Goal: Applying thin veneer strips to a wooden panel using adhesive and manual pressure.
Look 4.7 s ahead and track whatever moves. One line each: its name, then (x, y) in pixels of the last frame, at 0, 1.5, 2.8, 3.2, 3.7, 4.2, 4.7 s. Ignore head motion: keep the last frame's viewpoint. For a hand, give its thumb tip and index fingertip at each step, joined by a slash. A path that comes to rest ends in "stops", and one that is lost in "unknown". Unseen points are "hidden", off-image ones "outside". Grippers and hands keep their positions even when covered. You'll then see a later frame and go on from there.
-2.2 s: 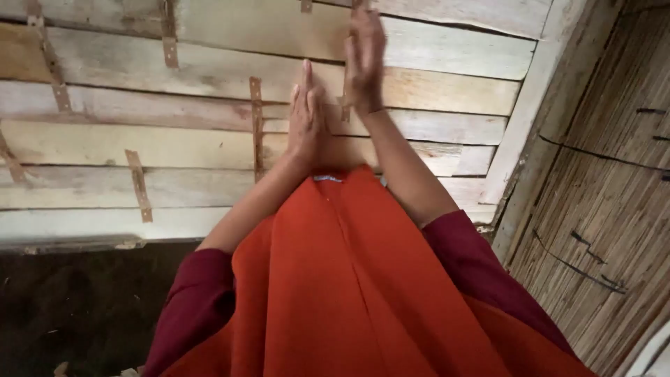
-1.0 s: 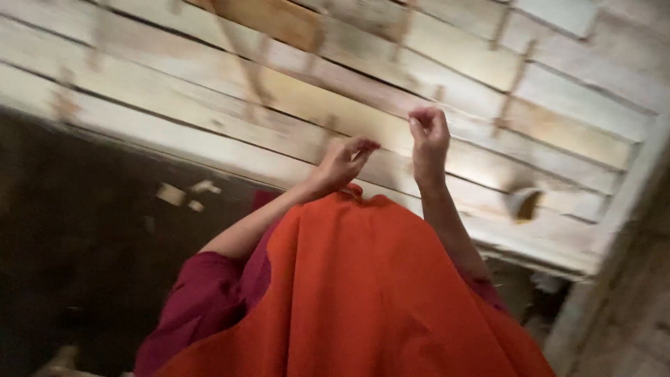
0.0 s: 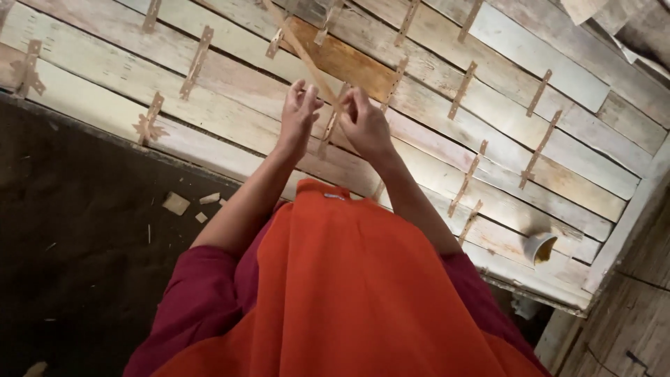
long perforated brown tape strip: (312, 71) outside (225, 50) outside outside outside outside
left hand: (313, 86)/(302, 81) outside (235, 89)/(244, 95) outside (209, 22)/(215, 35) outside outside
right hand: (342, 117)/(344, 103) outside outside outside outside outside outside

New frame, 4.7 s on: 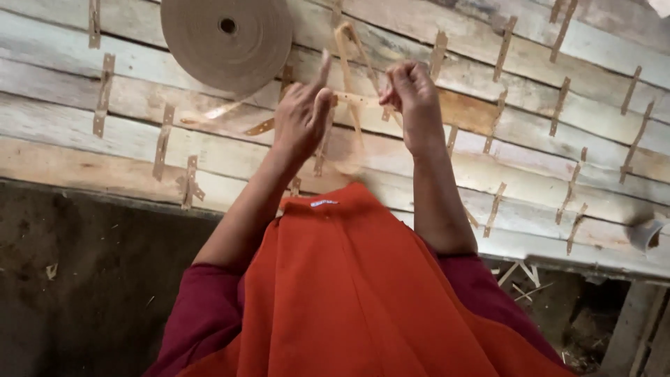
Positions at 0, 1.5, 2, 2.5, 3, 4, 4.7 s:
long perforated brown tape strip: (356, 99) (521, 207) (480, 189) (446, 158) (441, 137) (473, 187) (537, 217)
left hand: (327, 92)/(324, 53) (601, 242)/(589, 252) (563, 206)/(553, 197) (510, 83)/(520, 62) (548, 72)/(537, 49) (567, 218)/(557, 226) (649, 258)/(631, 267)
right hand: (397, 69)/(393, 79) (630, 235)/(616, 225) outside (570, 141)/(570, 145) (544, 113)/(539, 119) (662, 208)/(645, 204) outside

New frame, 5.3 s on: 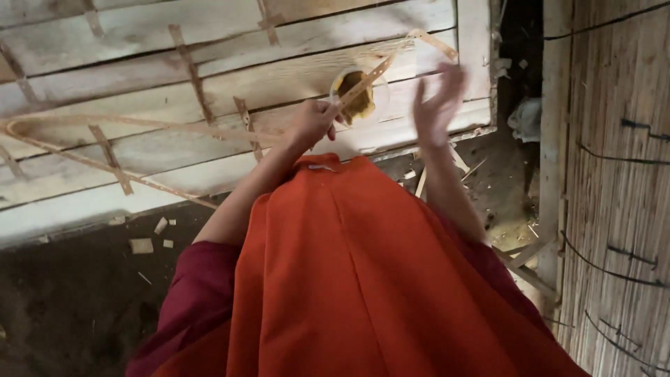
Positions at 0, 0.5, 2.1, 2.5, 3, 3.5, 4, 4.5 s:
long perforated brown tape strip: (188, 129) (181, 124) (192, 145) (257, 119) (272, 100) (308, 56) (296, 32) (294, 23)
left hand: (340, 102)/(342, 127) (346, 96)/(347, 116) (375, 180)/(392, 144) (406, 122)/(387, 105) outside outside outside outside
right hand: (424, 73)/(437, 60) (352, 125)/(342, 96) (453, 78)/(462, 49) (503, 81)/(504, 57) (473, 16)/outside outside outside outside

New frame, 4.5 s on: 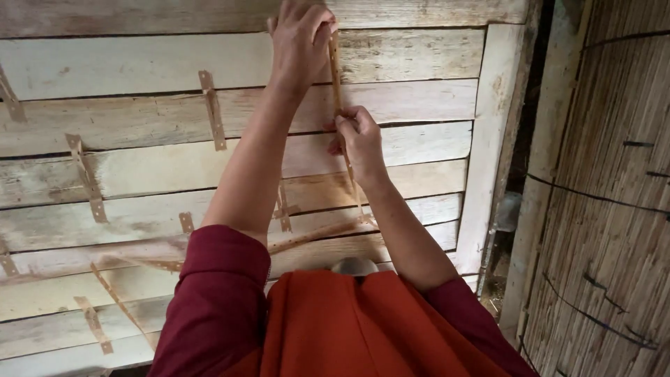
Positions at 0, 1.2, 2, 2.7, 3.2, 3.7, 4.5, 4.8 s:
long perforated brown tape strip: (304, 237) (300, 237) (291, 235) (282, 238) (280, 235) (284, 227) (289, 218) (291, 218)
left hand: (330, 22)/(330, 28) (335, 38)/(340, 26) (341, 57)/(343, 17) (348, 101)/(343, 18) (345, 103)/(344, 18) (349, 97)/(334, 4) (351, 97)/(334, 2) (349, 89)/outside
right hand: (338, 118)/(338, 117) (335, 114)/(334, 125) (332, 110)/(331, 123) (333, 111)/(330, 124) (319, 117)/(316, 121) (380, 56)/(377, 39) (387, 30)/outside (392, 41)/outside

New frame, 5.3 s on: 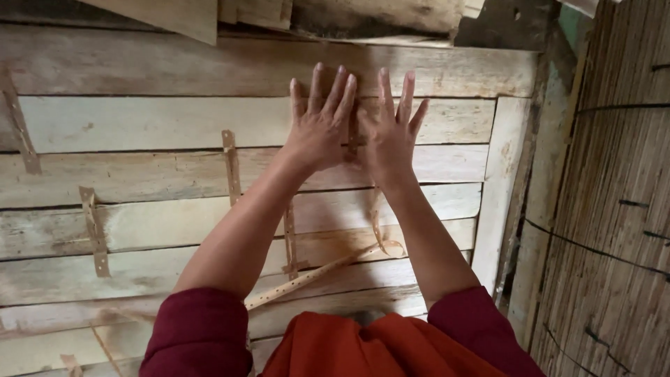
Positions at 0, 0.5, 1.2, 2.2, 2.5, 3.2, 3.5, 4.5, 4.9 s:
long perforated brown tape strip: (293, 284) (292, 294) (300, 297) (258, 375) outside outside outside (269, 344) outside
left hand: (354, 148)/(352, 79) (356, 169)/(362, 84) (359, 107)/(357, 67) (450, 307)/(452, 276) (491, 344)/(503, 332) outside outside (346, 362)/(349, 371) outside
right hand: (370, 125)/(356, 117) (361, 157)/(349, 140) (393, 188)/(348, 153) (471, 279)/(467, 240) (571, 360)/(547, 348) outside/(605, 374) (570, 347)/(571, 349) (354, 346)/(347, 336) (367, 349)/(356, 328)

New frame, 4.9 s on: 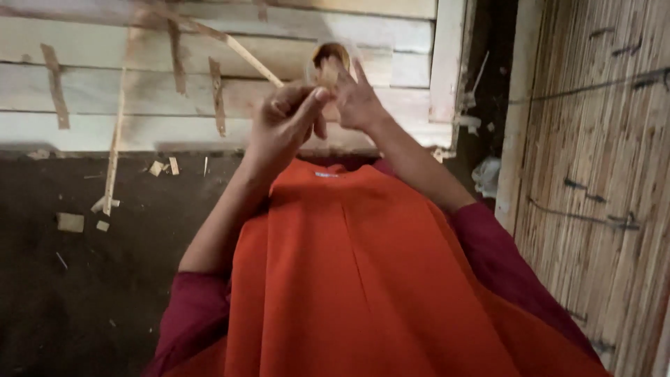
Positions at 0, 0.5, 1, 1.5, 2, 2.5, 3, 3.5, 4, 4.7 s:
long perforated brown tape strip: (246, 55) (287, 74) (278, 52) (284, 62) (286, 63) (287, 58) (283, 59) stops
left hand: (324, 91)/(329, 115) (396, 132)/(400, 116) (411, 77)/(417, 94) (395, 57)/(394, 56) (397, 50)/(392, 52) (404, 41)/(397, 48) stops
right hand: (339, 113)/(327, 86) (426, 64)/(408, 71) (421, 103)/(409, 111) (397, 112)/(394, 118) (396, 107)/(396, 113) (407, 98)/(408, 115) (401, 85)/(408, 59) (404, 89)/(408, 61) (411, 91)/(407, 63) (406, 83)/(409, 64)

